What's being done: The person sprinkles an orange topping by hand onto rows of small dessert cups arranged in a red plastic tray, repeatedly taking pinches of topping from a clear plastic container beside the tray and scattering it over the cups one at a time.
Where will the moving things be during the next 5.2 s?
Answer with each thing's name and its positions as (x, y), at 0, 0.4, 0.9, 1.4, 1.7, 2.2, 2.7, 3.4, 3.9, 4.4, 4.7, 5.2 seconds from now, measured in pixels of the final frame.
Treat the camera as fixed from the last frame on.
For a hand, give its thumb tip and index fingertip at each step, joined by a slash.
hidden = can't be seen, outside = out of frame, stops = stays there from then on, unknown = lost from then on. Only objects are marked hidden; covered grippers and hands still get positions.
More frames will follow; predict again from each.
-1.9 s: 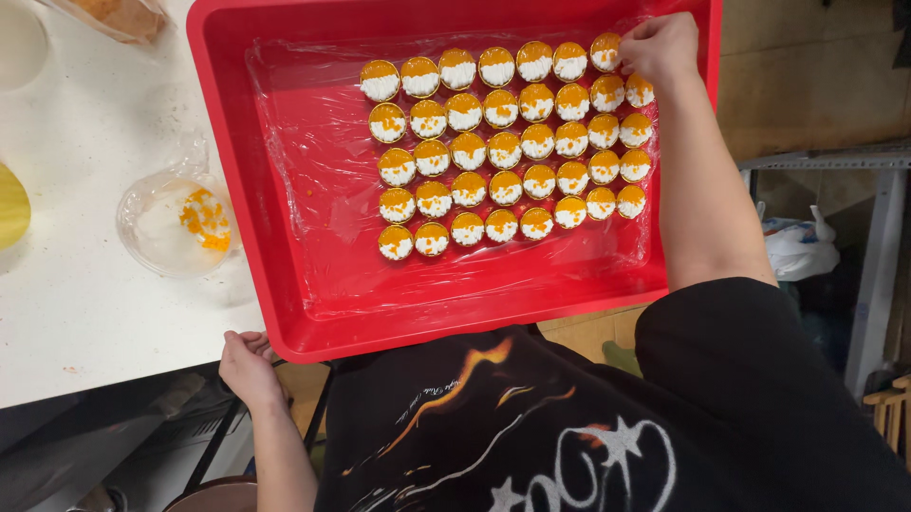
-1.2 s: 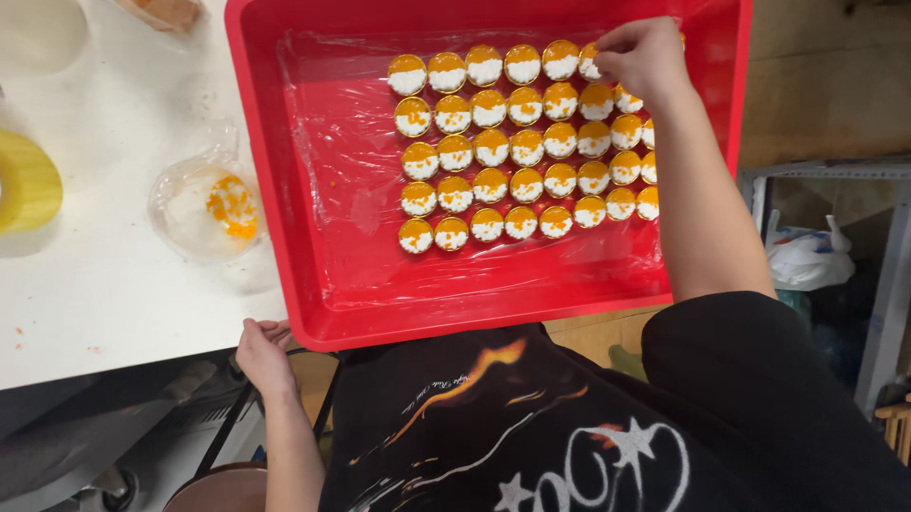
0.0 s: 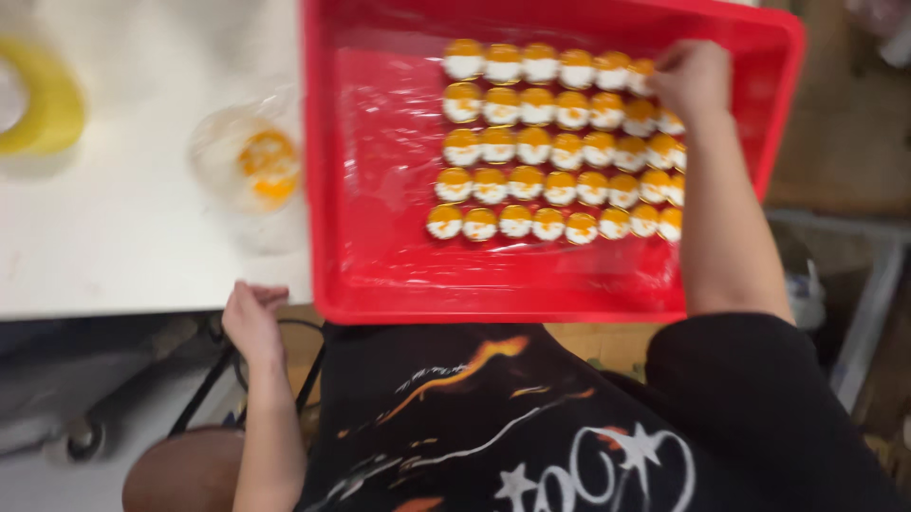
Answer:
left hand: (237, 282)/(267, 289) (272, 191)/(279, 204) (290, 192)/(295, 210) (192, 200)/(225, 220) (178, 245)/(211, 259) (234, 264)/(263, 277) (239, 270)/(267, 281) (228, 269)/(259, 276) (296, 183)/(303, 206) (275, 190)/(280, 208) (220, 186)/(246, 213) (210, 249)/(243, 265)
right hand: (654, 78)/(660, 65) (380, 155)/(377, 144) (319, 194)/(327, 184) (382, 157)/(382, 157) (638, 77)/(637, 78) (642, 81)/(642, 79) (629, 73)/(623, 70) (627, 62)/(631, 52) (344, 173)/(332, 166) (315, 174)/(323, 174) (356, 163)/(357, 154) (619, 68)/(619, 70)

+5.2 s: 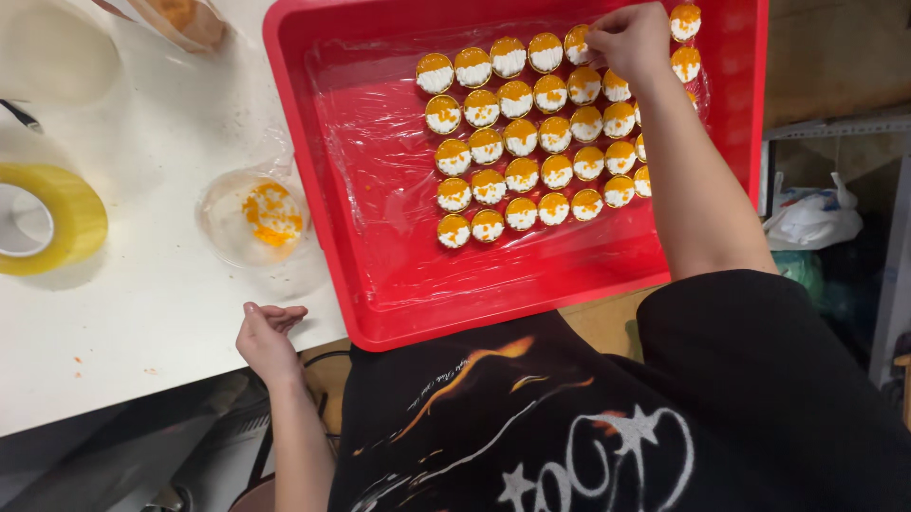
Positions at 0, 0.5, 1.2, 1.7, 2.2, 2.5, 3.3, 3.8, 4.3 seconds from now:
left hand: (245, 306)/(278, 314) (262, 309)/(296, 315) (261, 313)/(292, 319) (277, 272)/(297, 279) (309, 223)/(324, 236) (271, 253)/(293, 253) (272, 307)/(297, 311) stops
right hand: (590, 34)/(591, 35) (595, 32)/(598, 36) (569, 38)/(565, 39) (402, 136)/(399, 119) (337, 217)/(342, 203) (319, 206)/(317, 200) (564, 38)/(564, 38) (564, 31)/(559, 32) (576, 21)/(567, 13)

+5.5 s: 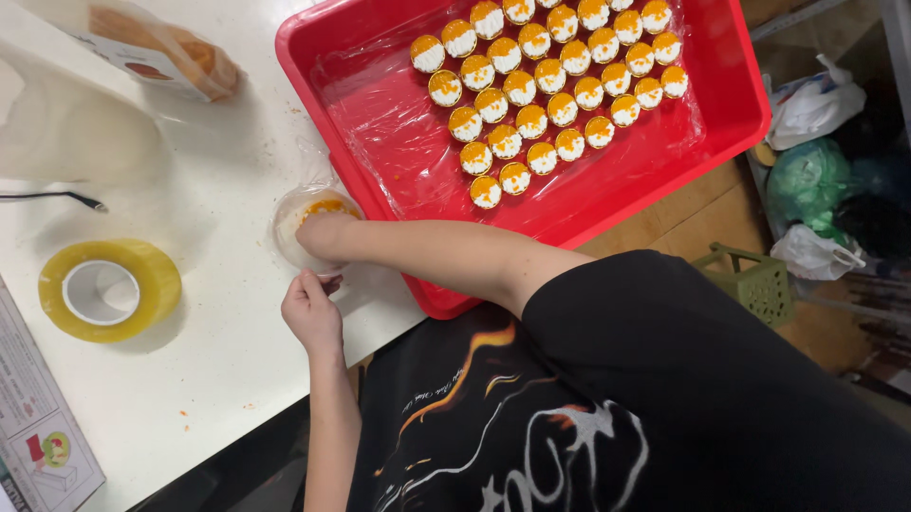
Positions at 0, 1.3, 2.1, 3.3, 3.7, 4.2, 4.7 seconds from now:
clear plastic topping container: (317, 229) (325, 227) (325, 227) (325, 227) (333, 216) (321, 223) (321, 223)
left hand: (305, 269)/(331, 280) (305, 331)/(340, 322) (318, 327)/(352, 320) (330, 265)/(343, 268) (351, 236)/(363, 251) (303, 276)/(334, 284) (314, 327)/(345, 327)
right hand: (328, 256)/(322, 248) (506, 49)/(506, 49) (520, 38)/(519, 39) (441, 63)/(435, 57) (369, 223)/(371, 208) (350, 227)/(348, 224) (502, 13)/(503, 16)

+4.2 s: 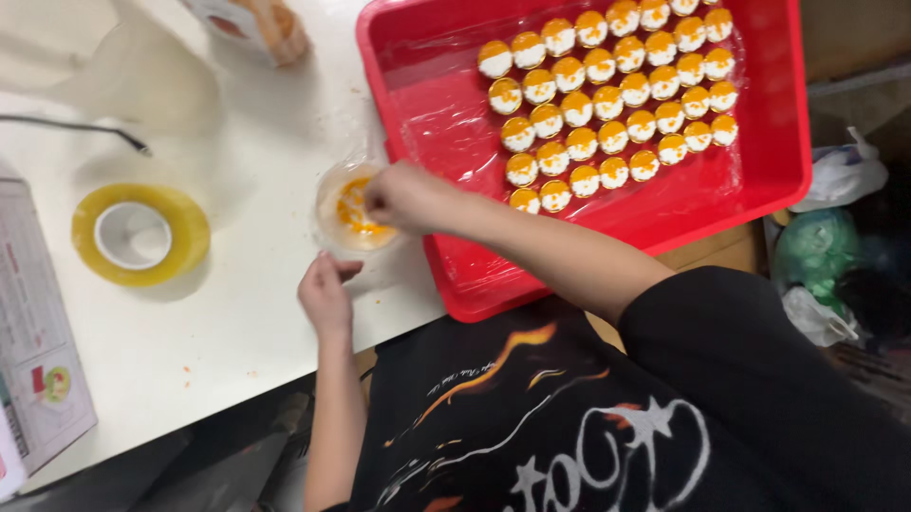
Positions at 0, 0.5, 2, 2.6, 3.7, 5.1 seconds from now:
clear plastic topping container: (359, 205) (359, 205) (376, 189) (353, 202) (353, 202) (366, 192)
left hand: (322, 254)/(350, 267) (323, 306)/(353, 311) (368, 224)/(369, 229) (312, 263)/(324, 263) (341, 301)/(356, 299) (363, 223)/(363, 232)
right hand: (379, 215)/(377, 210) (563, 33)/(562, 36) (365, 209)/(367, 197) (393, 166)/(390, 164) (519, 44)/(520, 39) (380, 211)/(377, 206)

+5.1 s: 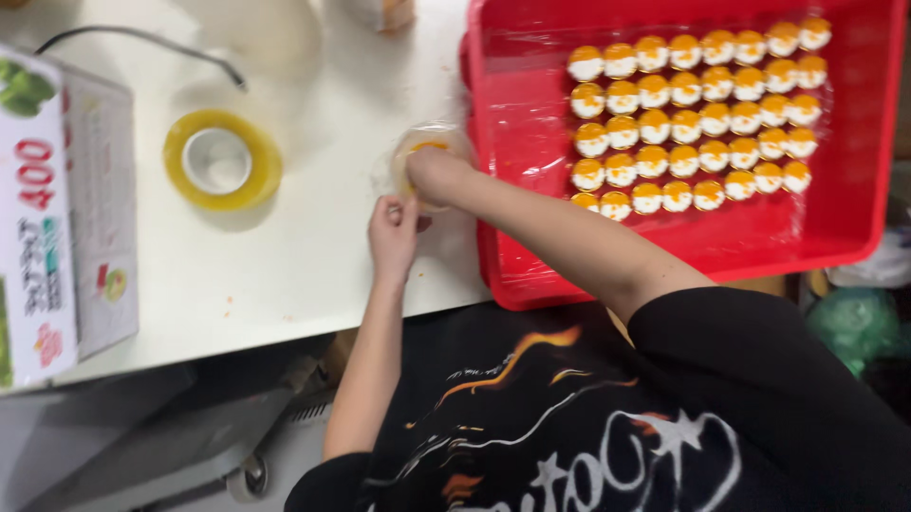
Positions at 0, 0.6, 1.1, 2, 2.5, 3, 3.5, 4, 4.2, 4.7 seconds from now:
left hand: (413, 200)/(410, 209) (352, 271)/(367, 277) (371, 272)/(386, 278) (374, 277)/(389, 285) (369, 278)/(385, 283) (374, 265)/(386, 269) (424, 188)/(435, 205) (372, 219)/(394, 235) (361, 246)/(386, 259) (384, 251)/(408, 262)
right hand: (428, 193)/(426, 188) (616, 66)/(616, 61) (618, 67)/(623, 64) (591, 63)/(584, 61) (604, 51)/(599, 46) (589, 53)/(589, 42) (438, 187)/(442, 180) (510, 115)/(507, 109) (593, 60)/(593, 59) (594, 59)/(595, 57)

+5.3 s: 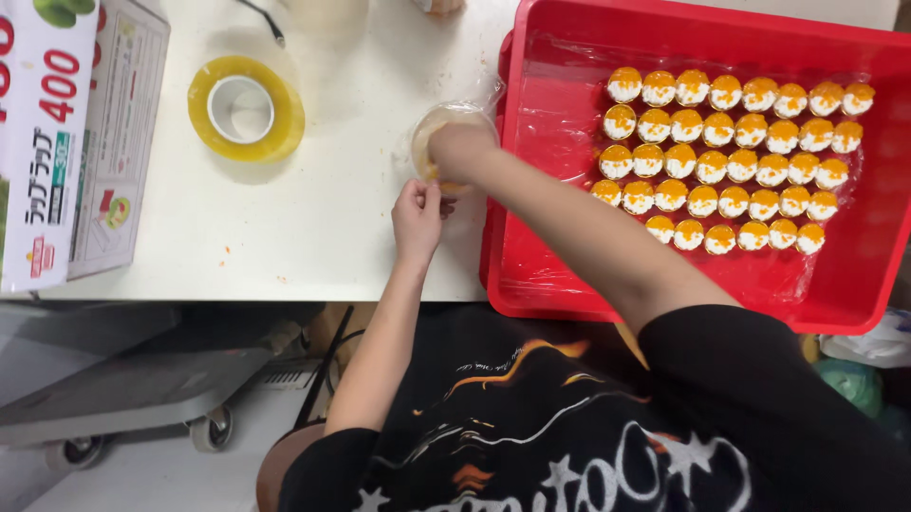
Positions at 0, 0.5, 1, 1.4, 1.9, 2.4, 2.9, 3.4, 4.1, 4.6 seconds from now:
clear plastic topping container: (454, 146) (442, 151) (442, 151) (442, 151) (442, 151) (442, 151) (442, 151) (442, 151) (459, 150) (435, 158)
left hand: (434, 182)/(436, 197) (415, 187)/(425, 206) (374, 242)/(392, 256) (379, 248)/(397, 261) (382, 248)/(400, 262) (380, 250)/(398, 263) (376, 252)/(395, 264) (397, 212)/(403, 217) (434, 176)/(430, 193) (409, 191)/(407, 203)
right hand: (447, 173)/(448, 166) (439, 162)/(437, 159) (631, 84)/(629, 81) (628, 76)/(623, 77) (627, 71)/(623, 75) (630, 78)/(628, 79) (630, 74)/(632, 68) (583, 75)/(584, 57) (450, 180)/(456, 164) (425, 178)/(426, 169)

